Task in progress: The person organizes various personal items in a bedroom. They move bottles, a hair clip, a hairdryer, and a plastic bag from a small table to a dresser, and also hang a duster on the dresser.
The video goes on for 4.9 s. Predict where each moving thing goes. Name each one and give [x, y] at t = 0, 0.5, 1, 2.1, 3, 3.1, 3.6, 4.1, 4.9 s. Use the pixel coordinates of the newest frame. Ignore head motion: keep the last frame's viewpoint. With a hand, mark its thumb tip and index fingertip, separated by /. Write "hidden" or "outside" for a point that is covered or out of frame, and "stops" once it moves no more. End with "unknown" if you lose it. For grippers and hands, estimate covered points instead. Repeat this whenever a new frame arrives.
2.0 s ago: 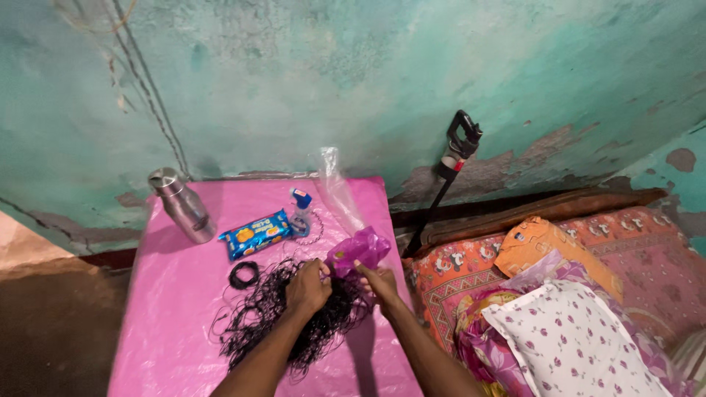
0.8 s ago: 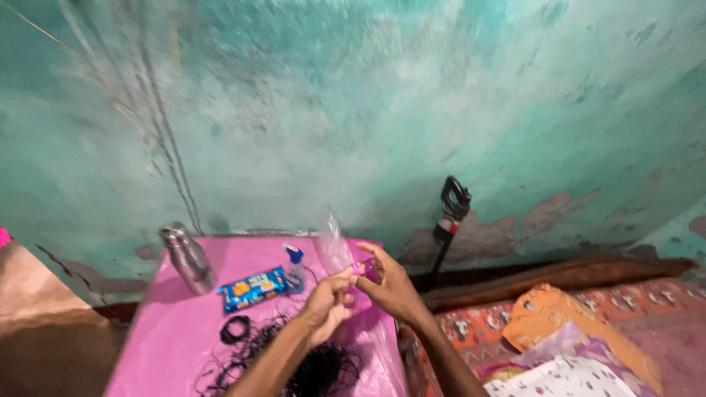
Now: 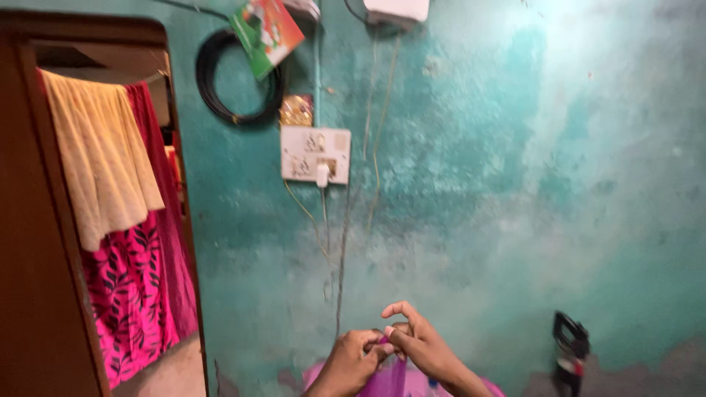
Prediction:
purple plastic bag with fruit: [385, 377] [283, 291] [221, 217] [247, 161] [256, 164] [255, 165] [232, 172] [261, 224] [395, 291]
left hand: [390, 348]/[389, 345] [286, 248]/[289, 256] [247, 165]/[250, 165] [290, 131]/[290, 130] [279, 138]/[281, 138] [278, 140]/[280, 140] [278, 151]/[282, 146] [319, 230]/[320, 239] [366, 281]/[371, 280]
right hand: [390, 332]/[385, 319] [314, 253]/[307, 246] [258, 165]/[261, 160] [296, 123]/[301, 114] [311, 134]/[318, 141] [313, 132]/[316, 139] [292, 148]/[292, 154] [336, 226]/[335, 233] [440, 309]/[437, 313]

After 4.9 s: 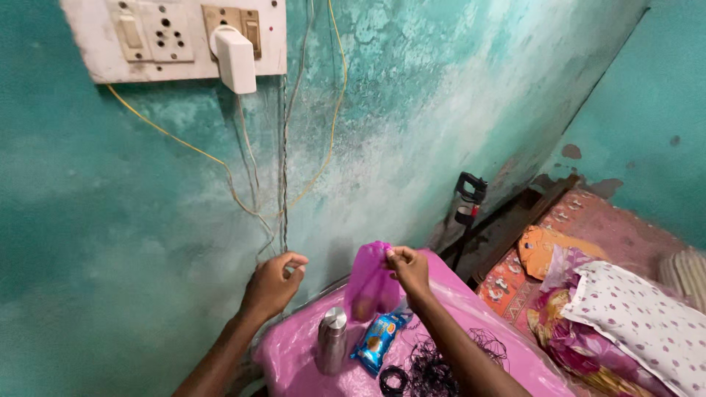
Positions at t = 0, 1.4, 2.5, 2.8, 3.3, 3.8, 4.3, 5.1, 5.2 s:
purple plastic bag with fruit: [372, 283] [352, 279] stops
steel water bottle: [332, 342] [332, 341] [234, 263] stops
spray bottle with blue nozzle: [391, 306] [391, 306] [418, 312] [457, 338] outside hidden hidden hidden hidden
left hand: [301, 270]/[303, 261] [343, 336]/[329, 314] [334, 310]/[335, 275] [414, 356]/[417, 313] outside unknown
right hand: [390, 251]/[386, 255] [462, 334]/[454, 327] [426, 304]/[428, 293] [489, 337]/[492, 334] outside unknown

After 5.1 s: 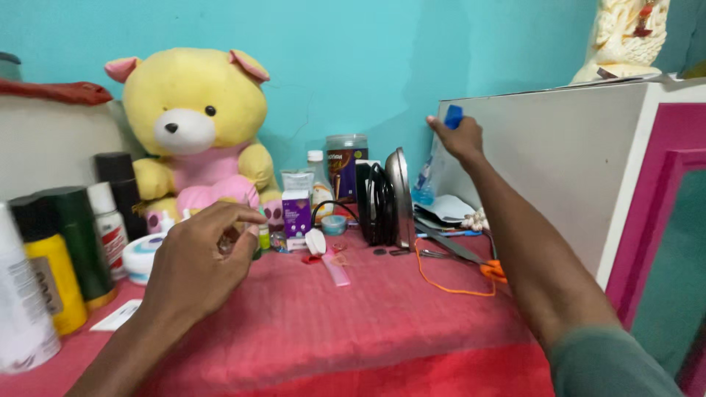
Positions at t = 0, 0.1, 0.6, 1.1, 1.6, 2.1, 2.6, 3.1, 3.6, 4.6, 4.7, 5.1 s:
spray bottle with blue nozzle: [435, 163] [425, 164] [392, 154] [376, 157] [369, 156] [369, 156] [369, 156] hidden hidden hidden hidden hidden
left hand: [253, 235]/[260, 220] [269, 227]/[275, 213] [297, 207]/[295, 202] [286, 201]/[286, 199] [287, 200]/[283, 192] [295, 213]/[294, 200] [465, 392]/[470, 367] outside outside outside unknown
right hand: [429, 123]/[448, 140] [416, 129]/[434, 144] [391, 157]/[404, 166] [390, 160]/[400, 169] [397, 179]/[398, 176] [422, 172]/[444, 153] outside unknown

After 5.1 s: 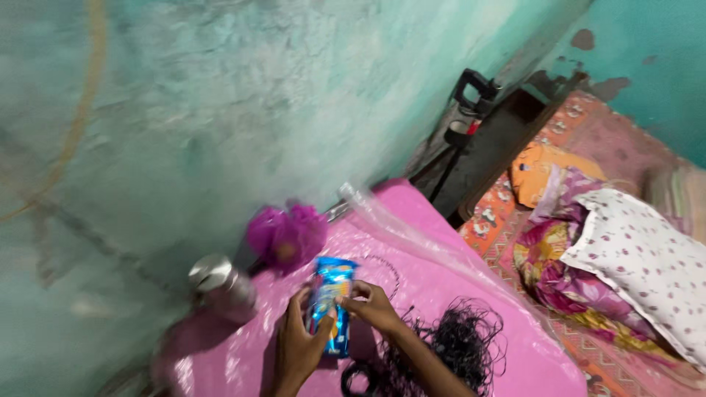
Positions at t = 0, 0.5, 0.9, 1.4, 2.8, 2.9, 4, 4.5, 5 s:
blue biscuit packet: [332, 305] [329, 311] [319, 310] [319, 310] [355, 225] [358, 222] [333, 206] stops
clear plastic table cover: [392, 229] [393, 235] [383, 230] [400, 209] [355, 247] stops
black wavy wire headband: [386, 273] [386, 273] [386, 273] [386, 273] [386, 273] [386, 273] [369, 281] [392, 358] outside
left hand: [329, 314]/[307, 291] [327, 320]/[321, 305] [316, 321]/[310, 306] [325, 310]/[321, 297] [354, 230]/[356, 207] [356, 223]/[361, 204] [387, 321]/[383, 313] [373, 358]/[380, 365] outside
right hand: [346, 297]/[344, 293] [406, 233]/[407, 225] [389, 227]/[392, 222] [442, 180]/[446, 180] [513, 293]/[511, 282] [520, 304]/[518, 291] [392, 291]/[387, 292] [431, 366]/[405, 387] outside

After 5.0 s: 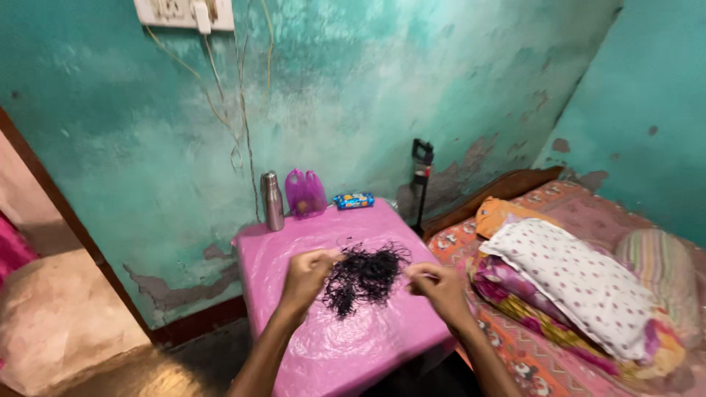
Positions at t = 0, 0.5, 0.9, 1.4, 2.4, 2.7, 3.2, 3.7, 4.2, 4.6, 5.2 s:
black wavy wire headband: [370, 254] [449, 381] outside hidden hidden hidden hidden hidden hidden hidden hidden
left hand: [332, 257]/[341, 258] [404, 391]/[416, 379] outside unknown
right hand: [412, 271]/[408, 268] outside/[515, 358] outside unknown

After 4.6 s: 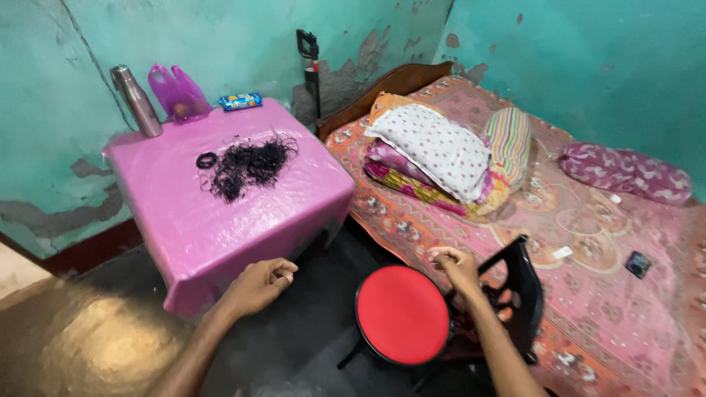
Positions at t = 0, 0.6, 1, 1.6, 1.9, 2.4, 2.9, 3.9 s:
left hand: [286, 280]/[290, 269] [319, 225]/[324, 221] [476, 264]/[483, 263] outside outside outside outside outside
right hand: [438, 255]/[433, 252] [421, 238]/[419, 235] [625, 361]/[617, 355] outside outside outside outside outside

